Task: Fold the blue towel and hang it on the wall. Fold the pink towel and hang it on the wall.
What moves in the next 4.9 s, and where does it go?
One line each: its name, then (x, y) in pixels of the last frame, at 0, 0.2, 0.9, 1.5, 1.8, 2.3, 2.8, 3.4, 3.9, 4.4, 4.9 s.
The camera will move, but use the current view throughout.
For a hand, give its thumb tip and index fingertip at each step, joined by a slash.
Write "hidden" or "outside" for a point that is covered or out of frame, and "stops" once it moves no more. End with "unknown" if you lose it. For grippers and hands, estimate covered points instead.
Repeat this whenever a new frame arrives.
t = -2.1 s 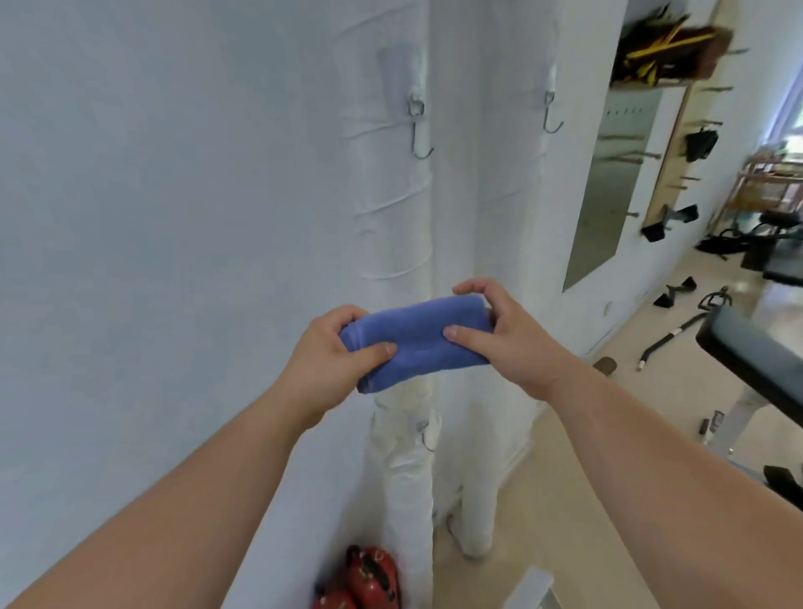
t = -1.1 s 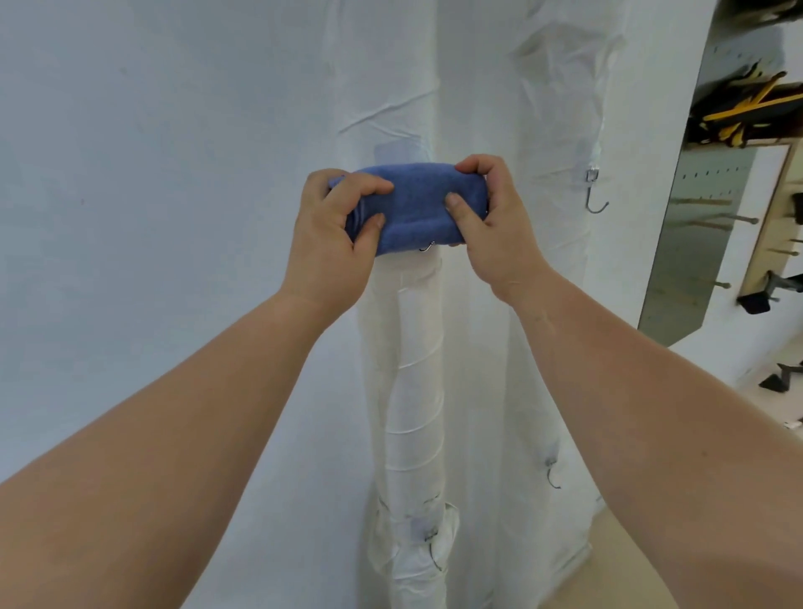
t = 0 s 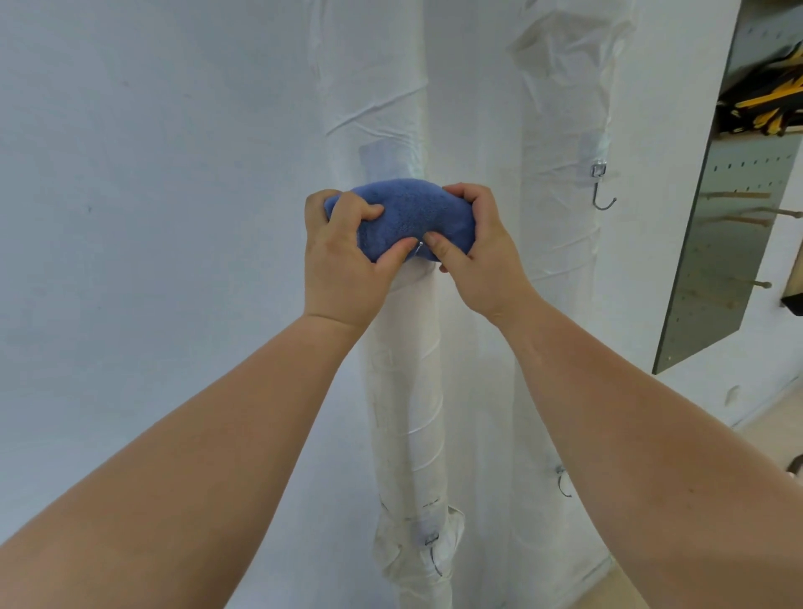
left hand: (404, 242)/(371, 217) (402, 238)/(379, 224) (373, 244)/(384, 199) (380, 273)/(380, 202) (371, 350)/(356, 277) outside unknown
right hand: (430, 236)/(445, 195) (437, 226)/(442, 192) (439, 251)/(446, 195) (462, 295)/(465, 209) (475, 364)/(475, 266) outside unknown

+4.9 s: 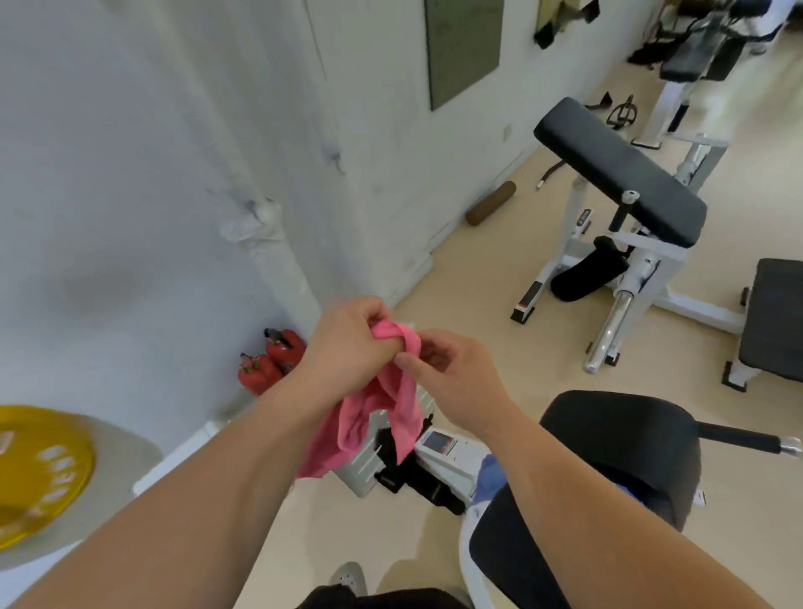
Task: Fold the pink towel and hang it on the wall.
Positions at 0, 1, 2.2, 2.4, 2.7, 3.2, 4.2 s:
pink towel: (373, 399) (183, 379) (262, 291) (246, 297) (244, 289) (251, 274) (241, 294)
left hand: (402, 339)/(383, 340) (189, 403)/(180, 396) (243, 284)/(248, 286) (258, 278)/(258, 265) (256, 271)/(259, 277) (226, 269)/(232, 265) (254, 275)/(261, 279)
right hand: (400, 358)/(394, 347) (304, 323)/(307, 332) (307, 277)/(295, 261) (280, 276)/(271, 266) (288, 283)/(275, 265) (304, 266)/(282, 261) (254, 282)/(263, 287)

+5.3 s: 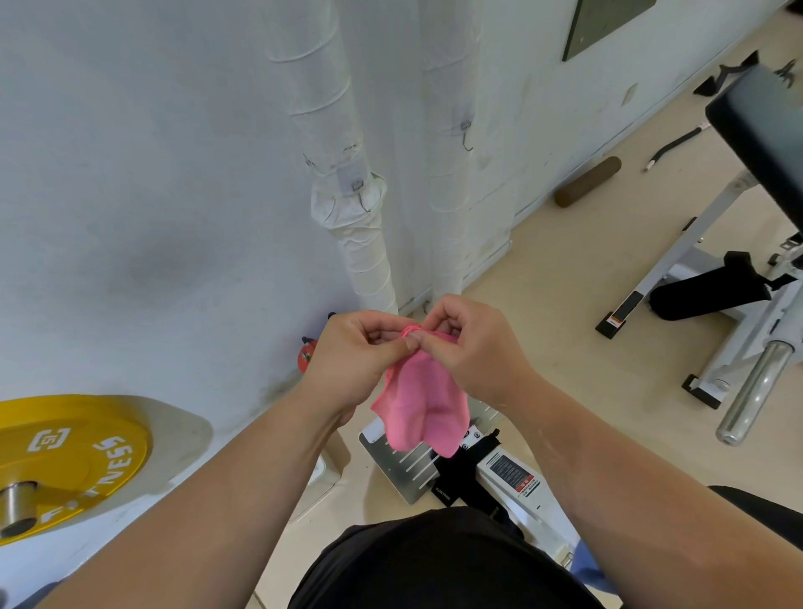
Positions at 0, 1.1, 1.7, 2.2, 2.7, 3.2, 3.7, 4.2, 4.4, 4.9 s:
pink towel: (423, 399) (406, 326) (415, 332) (426, 401) (430, 382) (432, 362) (449, 319) (451, 331) (453, 326) (413, 332)
left hand: (415, 340)/(418, 330) (277, 275)/(296, 269) (310, 301)/(326, 280) (400, 306)/(397, 303) (419, 314)/(417, 302) (397, 300)/(417, 288) (374, 273)/(394, 246) (435, 292)/(451, 212) (435, 281)/(471, 238) (382, 250)/(424, 242)
right hand: (413, 333)/(428, 337) (491, 266)/(506, 269) (520, 300)/(507, 290) (445, 334)/(413, 313) (421, 323)/(434, 317) (457, 343)/(483, 331) (474, 278)/(494, 273) (450, 278)/(455, 234) (458, 256)/(485, 241) (438, 359)/(432, 344)

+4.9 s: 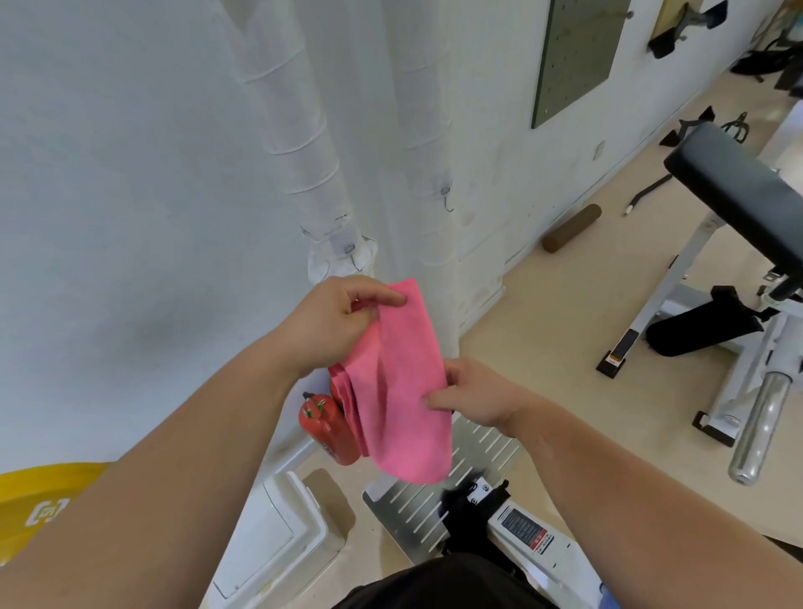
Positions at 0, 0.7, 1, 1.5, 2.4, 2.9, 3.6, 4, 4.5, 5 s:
pink towel: (399, 383) (403, 370) (413, 370) (400, 353) (419, 364) (407, 354) (364, 335) (314, 308) (314, 235) (447, 88)
left hand: (367, 309)/(403, 300) (320, 366)/(322, 318) (376, 367)/(392, 325) (407, 372)/(416, 323) (381, 382)/(398, 308) (365, 339)/(354, 306) (332, 355)/(324, 303) (275, 320)/(273, 295) (257, 234)/(263, 218) (446, 84)/(443, 51)
right hand: (424, 407)/(420, 393) (475, 358)/(485, 326) (436, 344)/(445, 317) (424, 349)/(419, 305) (435, 312)/(455, 305) (457, 347)/(434, 344) (378, 359)/(374, 294) (314, 318)/(311, 295) (332, 214)/(306, 215) (478, 76)/(475, 44)

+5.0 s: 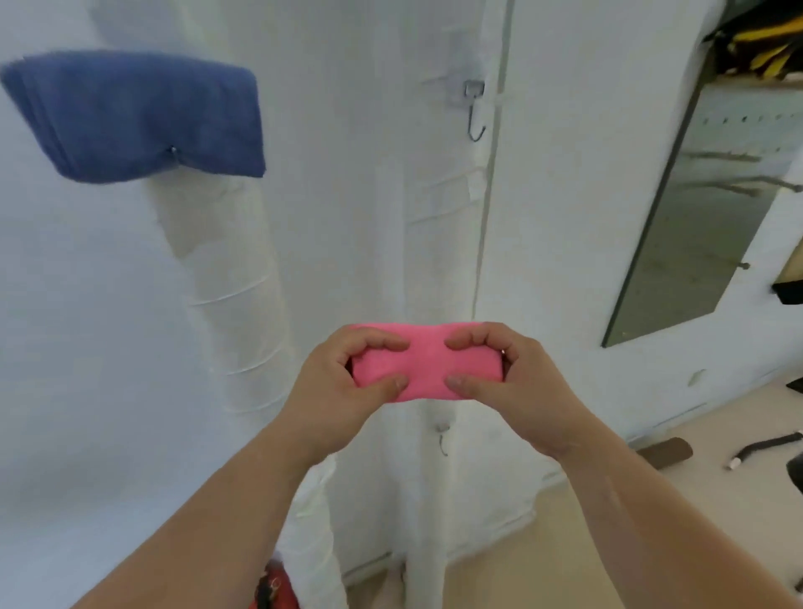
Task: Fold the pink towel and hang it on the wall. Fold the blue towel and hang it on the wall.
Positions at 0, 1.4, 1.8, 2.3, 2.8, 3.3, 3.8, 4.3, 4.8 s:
pink towel: (427, 362) (450, 122) (450, 123) (443, 124) (456, 116) (474, 134) (474, 134) hidden hidden
left hand: (402, 382)/(402, 347) (459, 147)/(454, 101) (462, 122)/(451, 115) (432, 142)/(450, 92) (444, 174)/(444, 108) (362, 301)/(365, 265) (252, 585)/(284, 541) outside unknown
right hand: (449, 384)/(453, 347) (492, 141)/(503, 98) (504, 121)/(504, 113) (499, 143)/(499, 80) (505, 167)/(523, 99) (431, 310)/(439, 257) outside/(370, 588) outside unknown

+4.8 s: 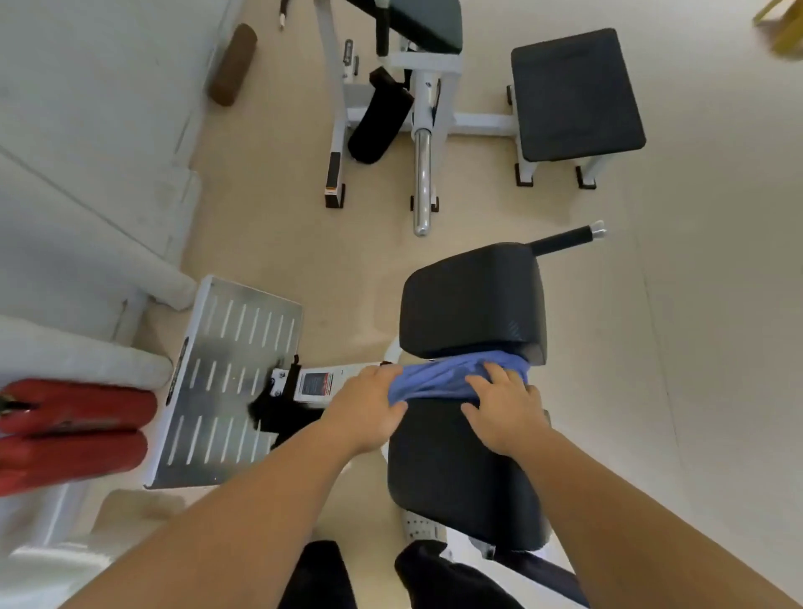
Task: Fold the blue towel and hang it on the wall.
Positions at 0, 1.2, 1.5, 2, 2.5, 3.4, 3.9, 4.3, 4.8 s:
blue towel: (452, 377) (480, 391) (427, 494) outside hidden hidden hidden hidden hidden
left hand: (404, 401)/(399, 372) (401, 388)/(391, 374) (404, 459)/(365, 361) (74, 538)/(70, 552) outside outside outside outside outside
right hand: (460, 398)/(466, 371) (434, 383)/(443, 386) (404, 404)/(400, 410) (99, 441)/(123, 365) outside outside outside outside outside

